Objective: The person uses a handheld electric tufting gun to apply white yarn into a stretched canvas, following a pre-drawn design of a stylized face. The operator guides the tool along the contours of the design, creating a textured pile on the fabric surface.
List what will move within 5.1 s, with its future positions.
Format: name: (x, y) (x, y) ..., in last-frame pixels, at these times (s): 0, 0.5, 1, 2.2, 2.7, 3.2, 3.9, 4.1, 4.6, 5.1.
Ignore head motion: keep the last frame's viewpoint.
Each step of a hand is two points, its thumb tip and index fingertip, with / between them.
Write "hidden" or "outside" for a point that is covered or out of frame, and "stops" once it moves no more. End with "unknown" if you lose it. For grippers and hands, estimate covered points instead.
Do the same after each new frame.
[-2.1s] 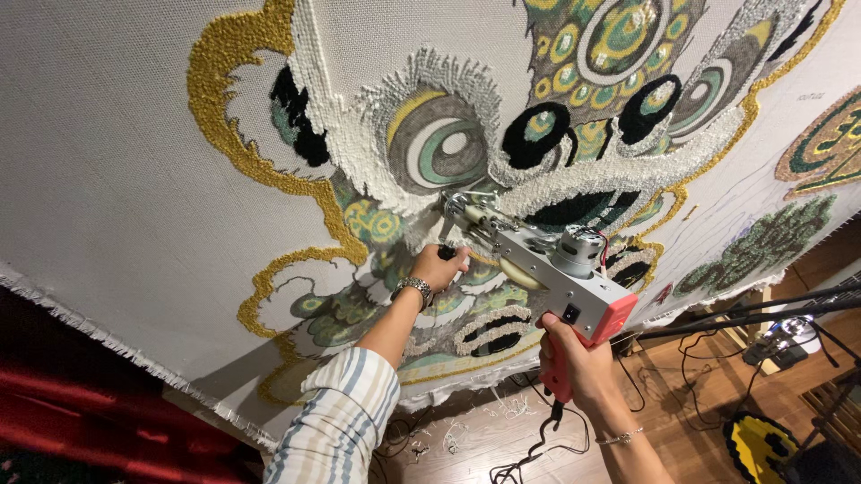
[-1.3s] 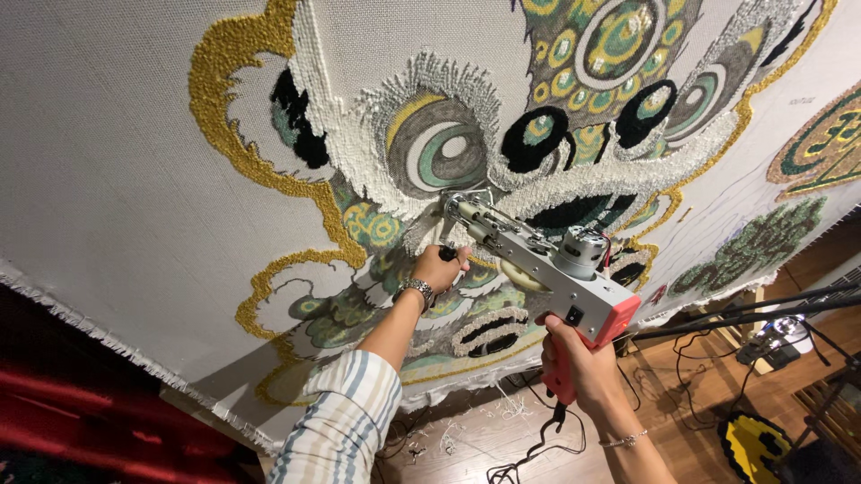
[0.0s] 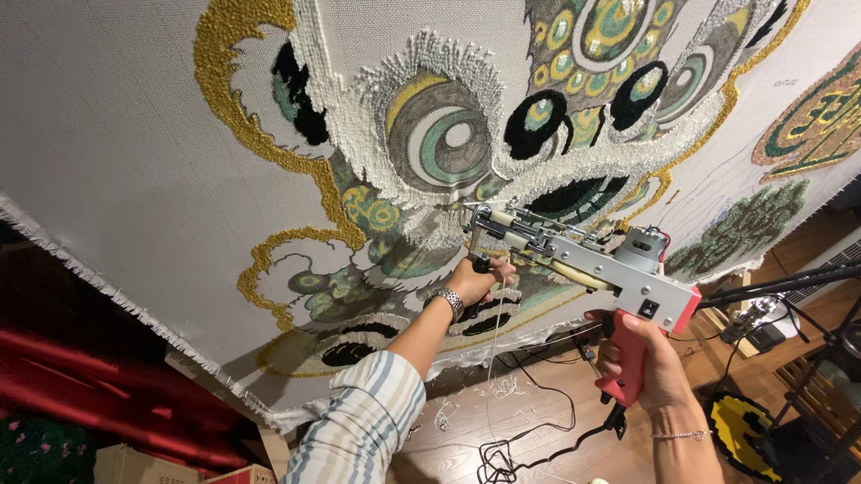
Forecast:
gray and red tufting gun: (605, 270) (592, 266) (579, 257) (543, 257) (548, 256) (549, 253) (567, 255) (592, 260) (617, 274) (592, 270)
left hand: (508, 267)/(508, 271) (495, 274)/(495, 279) (495, 255)/(488, 262) (468, 237)/(460, 258) (468, 234)/(464, 252) (468, 230)/(461, 252) (482, 238)/(478, 232) (504, 251)/(495, 237) (518, 270)/(511, 269) (498, 274)/(492, 280)
right hand: (629, 317)/(590, 318) (615, 312)/(580, 314) (595, 298)/(564, 301) (540, 297)/(535, 307) (542, 298)/(539, 306) (543, 294)/(540, 303) (564, 300)/(548, 298) (603, 308)/(575, 304) (641, 326)/(602, 325) (611, 317)/(574, 320)

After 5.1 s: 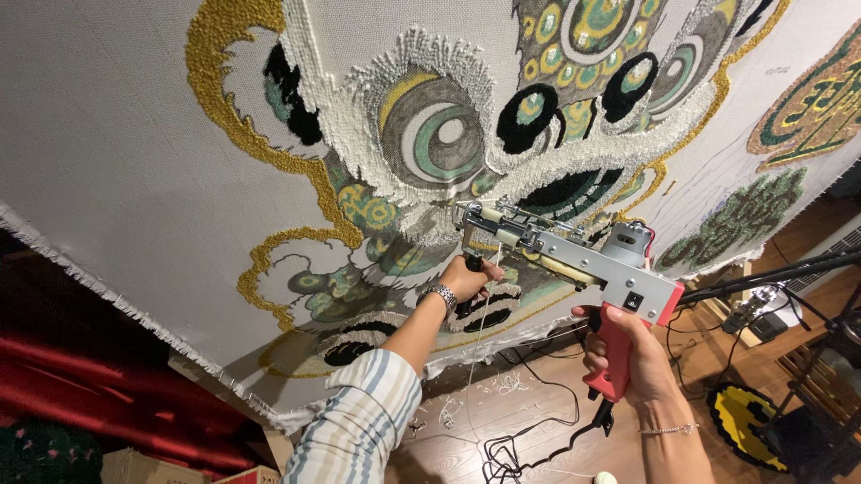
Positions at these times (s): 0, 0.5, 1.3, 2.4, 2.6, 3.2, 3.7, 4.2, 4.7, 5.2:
gray and red tufting gun: (593, 265) (592, 263) (576, 259) (605, 262) (603, 261) (579, 247) (544, 252) (545, 251) stops
left hand: (500, 271)/(495, 277) (490, 273)/(492, 278) (491, 260)/(491, 261) (495, 265)/(496, 270) (493, 264)/(495, 267) (482, 247)/(480, 257) (464, 234)/(456, 251) (464, 233)/(457, 249) (466, 228)/(457, 246) (467, 225)/(452, 245)
right hand: (613, 310)/(577, 314) (611, 306)/(574, 311) (586, 303)/(563, 304) (630, 305)/(589, 308) (627, 303)/(588, 306) (590, 292)/(565, 292) (543, 294)/(542, 304) (543, 298)/(546, 311) (543, 294)/(552, 316) (545, 291)/(555, 314)

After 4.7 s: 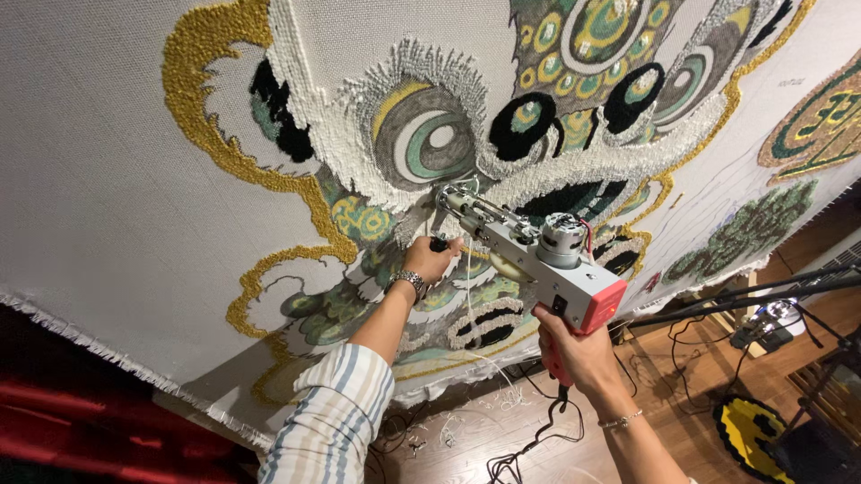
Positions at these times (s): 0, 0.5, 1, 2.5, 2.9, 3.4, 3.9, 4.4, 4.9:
gray and red tufting gun: (542, 263) (545, 260) (555, 261) (596, 278) (593, 273) (563, 264) (539, 266) stops
left hand: (462, 241)/(454, 258) (464, 238)/(449, 258) (472, 240)/(460, 256) (497, 279)/(495, 285) (493, 276)/(495, 282) (481, 254)/(475, 264) (460, 244)/(452, 261) stops
right hand: (539, 311)/(548, 333) (541, 307)/(551, 331) (556, 308)/(545, 302) (617, 324)/(579, 324) (614, 318)/(577, 319) (570, 309)/(552, 305) (537, 312)/(535, 317) stops

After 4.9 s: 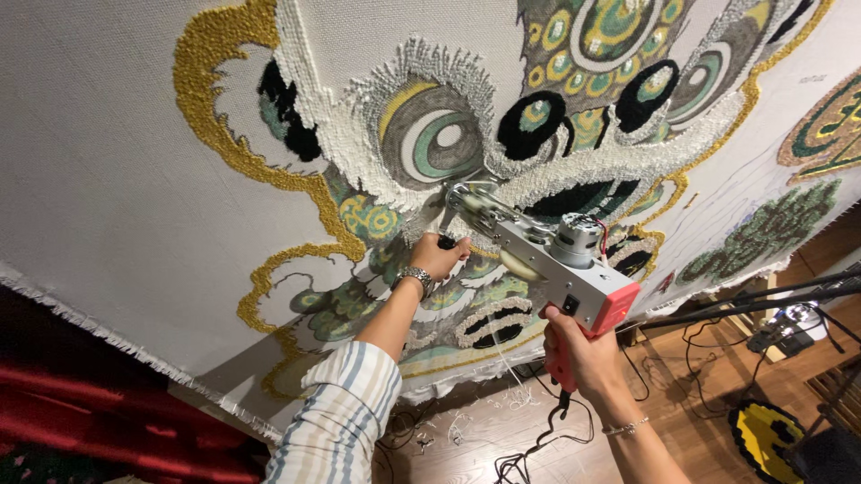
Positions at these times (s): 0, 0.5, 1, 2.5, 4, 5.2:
gray and red tufting gun: (554, 265) (557, 264) (557, 261) (609, 288) (590, 271) (562, 267)
left hand: (470, 239)/(463, 257) (472, 238)/(463, 257) (475, 238)/(466, 256) (509, 276)/(513, 279) (501, 258)/(494, 269) (483, 241)/(477, 256)
right hand: (551, 310)/(550, 315) (554, 311)/(552, 317) (558, 307)/(552, 309) (629, 338)/(594, 333) (600, 321)/(571, 314) (558, 311)/(553, 316)

